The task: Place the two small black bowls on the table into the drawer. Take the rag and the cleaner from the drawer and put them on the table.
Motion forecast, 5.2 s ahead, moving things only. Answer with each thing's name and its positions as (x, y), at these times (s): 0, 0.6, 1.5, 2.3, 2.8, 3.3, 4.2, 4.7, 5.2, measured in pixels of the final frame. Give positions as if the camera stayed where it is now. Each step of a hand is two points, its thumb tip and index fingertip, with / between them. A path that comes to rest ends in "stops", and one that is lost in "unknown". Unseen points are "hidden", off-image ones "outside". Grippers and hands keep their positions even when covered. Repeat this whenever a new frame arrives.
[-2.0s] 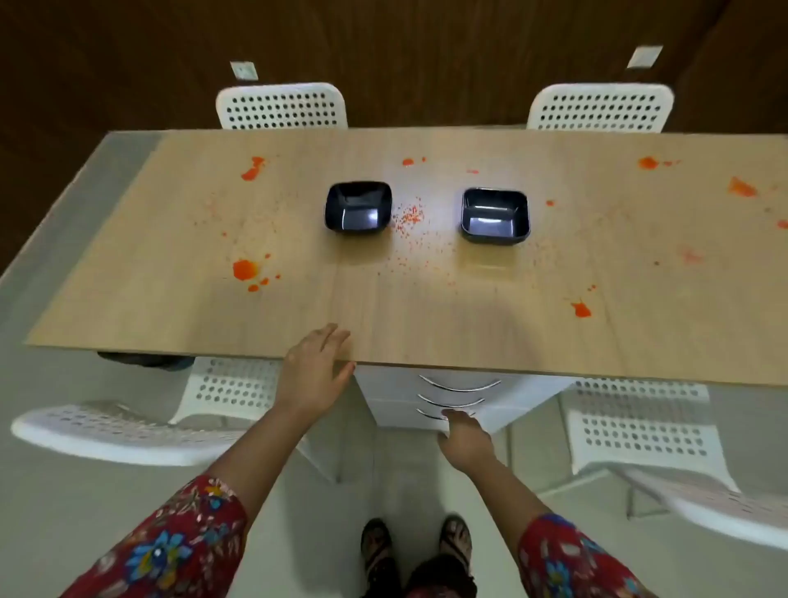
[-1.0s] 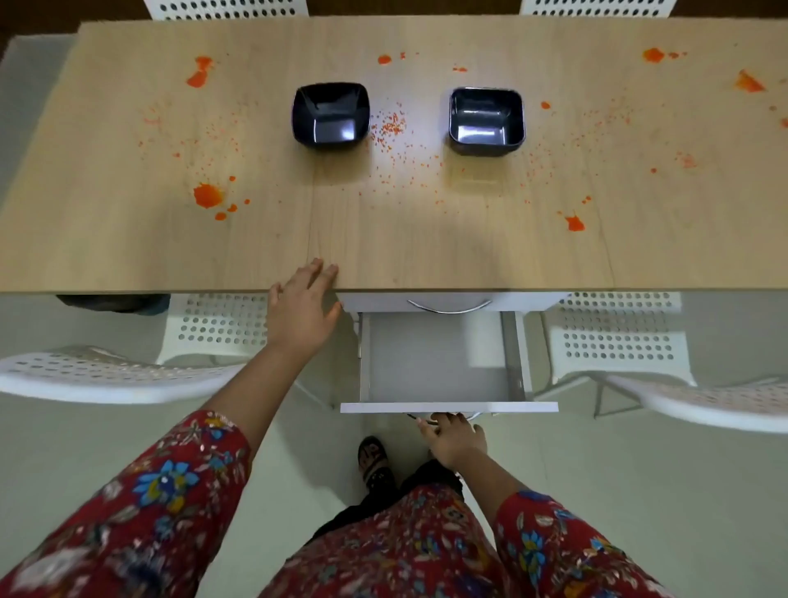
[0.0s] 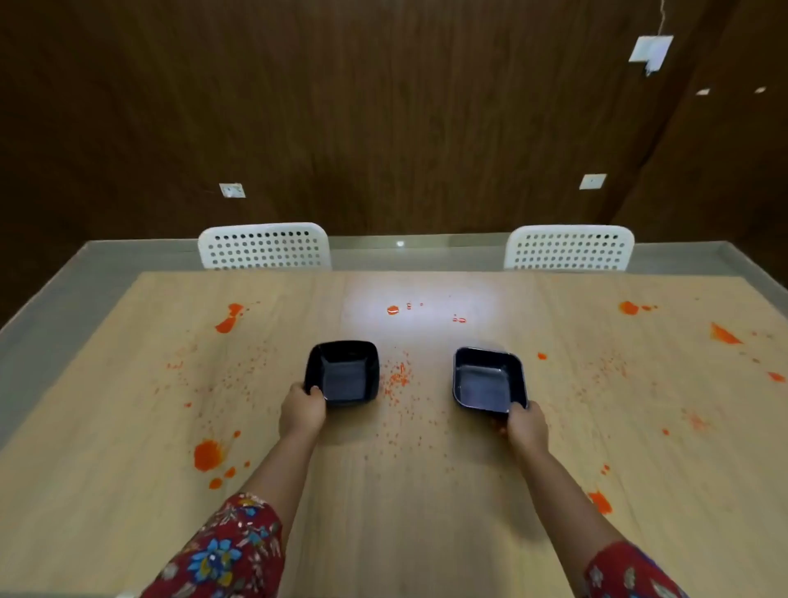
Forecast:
black rounded square bowl: (342, 374) (378, 425) outside outside outside hidden hidden hidden hidden
black square bowl with shiny rim: (489, 381) (397, 408) outside outside outside hidden hidden hidden hidden
white drawer with beige interior: (466, 597) (466, 597) (466, 597) (466, 597) (466, 597) (466, 597) outside outside outside
left hand: (313, 388)/(306, 386) (352, 439)/(341, 415) outside/(334, 567) outside/(333, 568) outside/(333, 569) outside/(335, 570) outside/(336, 574) outside/(335, 566) outside
right hand: (513, 409)/(509, 411) (433, 449)/(421, 422) outside outside outside outside outside outside outside

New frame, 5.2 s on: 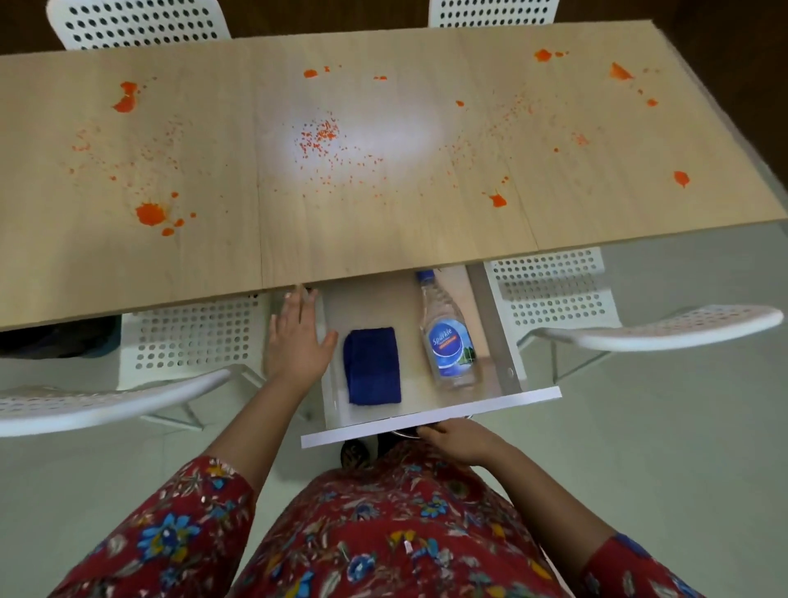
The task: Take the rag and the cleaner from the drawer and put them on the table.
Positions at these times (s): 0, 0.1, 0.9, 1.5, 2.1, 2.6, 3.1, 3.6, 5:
white drawer with beige interior: (416, 355) (417, 359) (398, 349) (398, 349) (398, 349) (398, 349) (398, 349) (409, 365) (399, 291)
dark blue rag: (372, 366) (372, 366) (371, 349) (350, 326) (292, 287) (288, 236) (293, 235) (286, 230) (286, 231)
clear spray bottle with blue nozzle: (445, 333) (445, 333) (445, 333) (433, 341) (407, 302) (348, 171) (350, 166) stops
left hand: (334, 329)/(310, 288) (345, 344)/(326, 305) (346, 330)/(325, 314) (340, 304)/(341, 298) (272, 267)/(271, 263) (270, 235)/(277, 233) (279, 241)/(252, 224) (318, 282)/(306, 244) (309, 280)/(303, 245)
right hand: (418, 426)/(424, 427) (417, 428)/(429, 440) (380, 342)/(376, 328) (422, 337)/(441, 325) (417, 334)/(416, 302) (339, 206)/(360, 176) (337, 202)/(372, 164) (428, 438)/(433, 456) (390, 306)/(393, 291)

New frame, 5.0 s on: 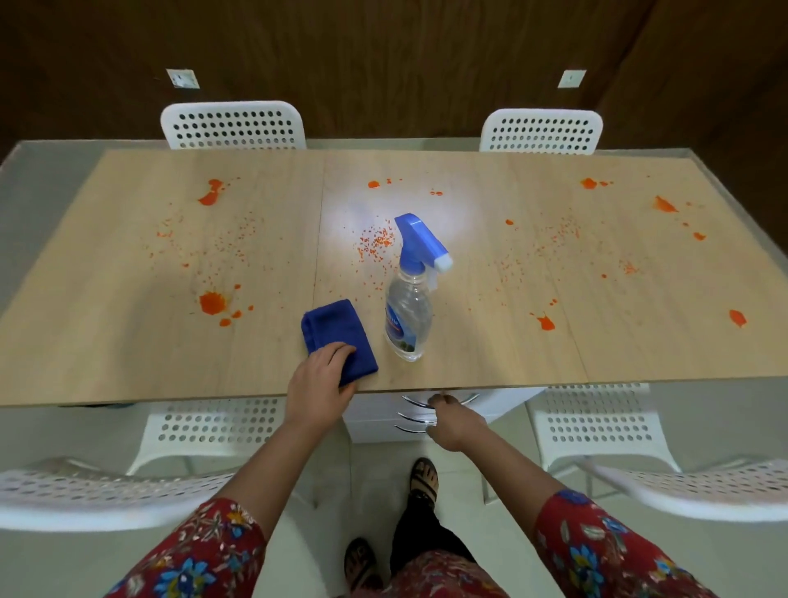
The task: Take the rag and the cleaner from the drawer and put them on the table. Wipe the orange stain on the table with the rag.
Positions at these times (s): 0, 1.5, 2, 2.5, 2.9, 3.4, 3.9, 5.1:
white drawer with beige interior: (437, 402) (414, 410) (414, 410) (414, 410) hidden hidden hidden hidden
dark blue rag: (339, 340) (337, 348) (331, 350) (401, 264) (547, 229) (683, 213) (782, 256) (630, 202)
clear spray bottle with blue nozzle: (411, 292) outside (21, 306) (21, 306) hidden hidden hidden hidden
left hand: (352, 387)/(350, 351) (38, 301)/(8, 318) (124, 315)/(41, 351) (393, 240)/(393, 260) (534, 223)/(515, 216) (660, 211)/(672, 194) (629, 229)/(629, 208) (573, 206)/(568, 193)
right hand: (428, 421)/(432, 402) (332, 327)/(321, 303) (331, 332)/(326, 317) (432, 232)/(418, 241) (546, 225)/(531, 220) (679, 202)/(650, 208) (778, 258)/(784, 260) (626, 216)/(623, 206)

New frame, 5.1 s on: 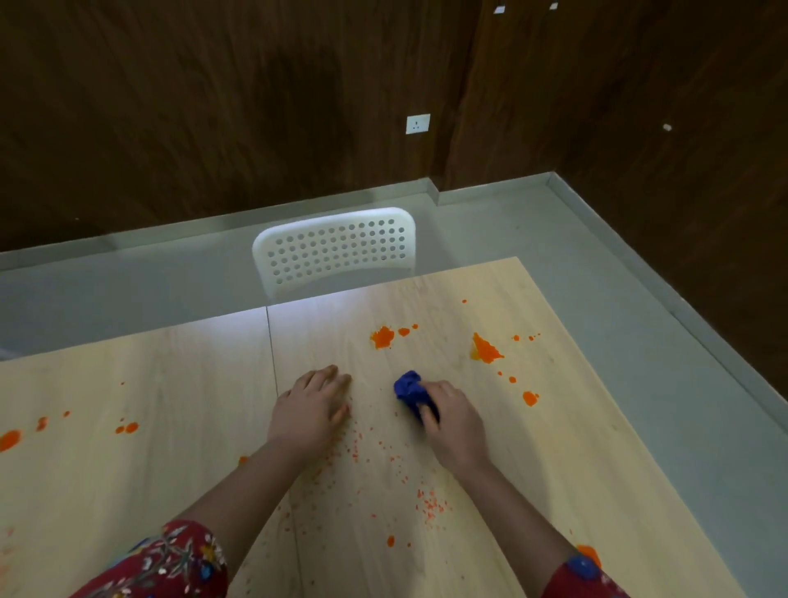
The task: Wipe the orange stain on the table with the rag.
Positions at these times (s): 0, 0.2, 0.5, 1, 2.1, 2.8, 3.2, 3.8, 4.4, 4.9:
dark blue rag: (416, 395) (446, 315) (445, 331) (403, 389) (326, 380) (445, 396) (500, 444) (514, 495) (539, 527) outside
left hand: (348, 398)/(347, 367) (348, 399)/(347, 366) (346, 394)/(347, 364) (282, 436)/(268, 388) (264, 483)/(251, 402) (309, 532)/(309, 430) (316, 545)/(316, 441) (316, 545)/(315, 444) (355, 590)/(386, 497) outside/(370, 527)
right hand: (424, 401)/(421, 380) (453, 312)/(449, 302) (457, 328)/(445, 318) (408, 399)/(405, 376) (337, 383)/(328, 367) (453, 406)/(449, 388) (504, 438)/(505, 417) (516, 486)/(528, 462) (545, 558)/(550, 529) outside

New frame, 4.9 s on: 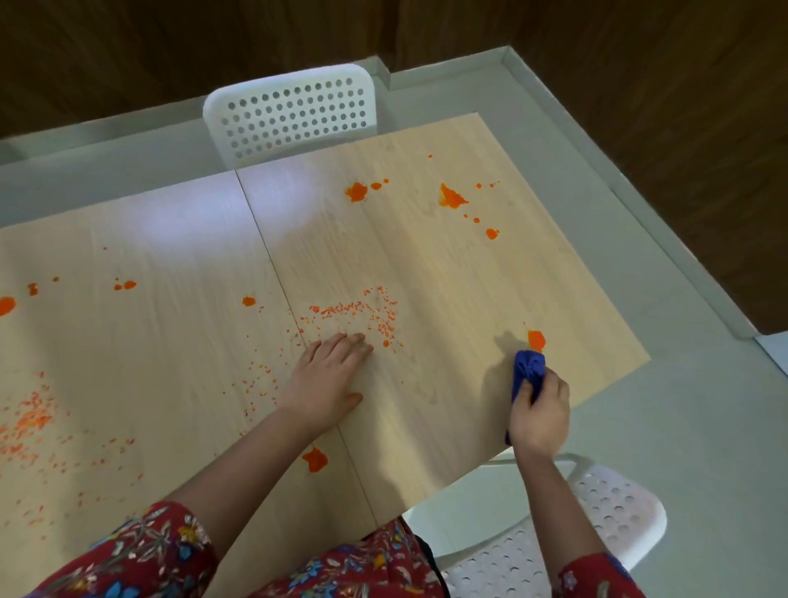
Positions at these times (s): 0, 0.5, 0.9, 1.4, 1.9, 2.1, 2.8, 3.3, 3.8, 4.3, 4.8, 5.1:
dark blue rag: (526, 383) (490, 381) (432, 341) (339, 330) (367, 257) (318, 312) (279, 316) (323, 295) (276, 348) (374, 378) (321, 408) (282, 429)
left hand: (364, 386)/(370, 334) (345, 391)/(346, 337) (282, 380)/(267, 334) (238, 364)/(220, 336) (233, 361)/(222, 338) (233, 362)/(221, 335) (225, 362)/(218, 331) (227, 365)/(219, 334) (220, 366)/(220, 332) (225, 368)/(219, 334) (159, 426)/(150, 378) (141, 440)/(137, 397)
right hand: (532, 382)/(538, 375) (490, 374)/(502, 365) (432, 333)/(441, 323) (344, 328)/(344, 306) (379, 266)/(372, 248) (334, 318)/(319, 298) (297, 318)/(274, 303) (327, 290)/(317, 272) (282, 349)/(272, 324) (367, 366)/(385, 337) (314, 393)/(332, 365) (279, 414)/(294, 387)

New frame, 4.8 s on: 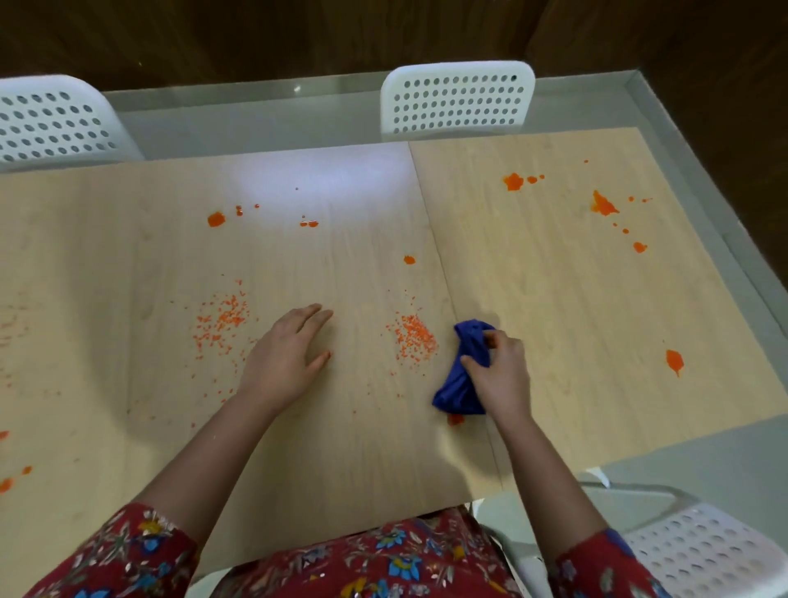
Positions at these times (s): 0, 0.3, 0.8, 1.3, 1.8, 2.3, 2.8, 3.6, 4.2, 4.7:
dark blue rag: (465, 370) (432, 378) (447, 352) (392, 309) (387, 277) (345, 271) (278, 266) (202, 320) (253, 322) (395, 343)
left hand: (327, 348)/(326, 306) (312, 356)/(311, 319) (308, 346)/(313, 320) (308, 343)/(314, 318) (300, 350)/(300, 312) (205, 345)/(186, 308) (169, 351)/(149, 318) (166, 374)/(133, 330) (198, 443)/(154, 352) (198, 445)/(153, 353)
right hand: (463, 354)/(479, 334) (435, 364)/(449, 344) (454, 343)/(463, 324) (405, 315)/(400, 294) (399, 282)/(393, 265) (354, 271)/(345, 252) (288, 263)/(280, 247) (216, 310)/(194, 310) (263, 318)/(247, 300) (397, 336)/(403, 314)

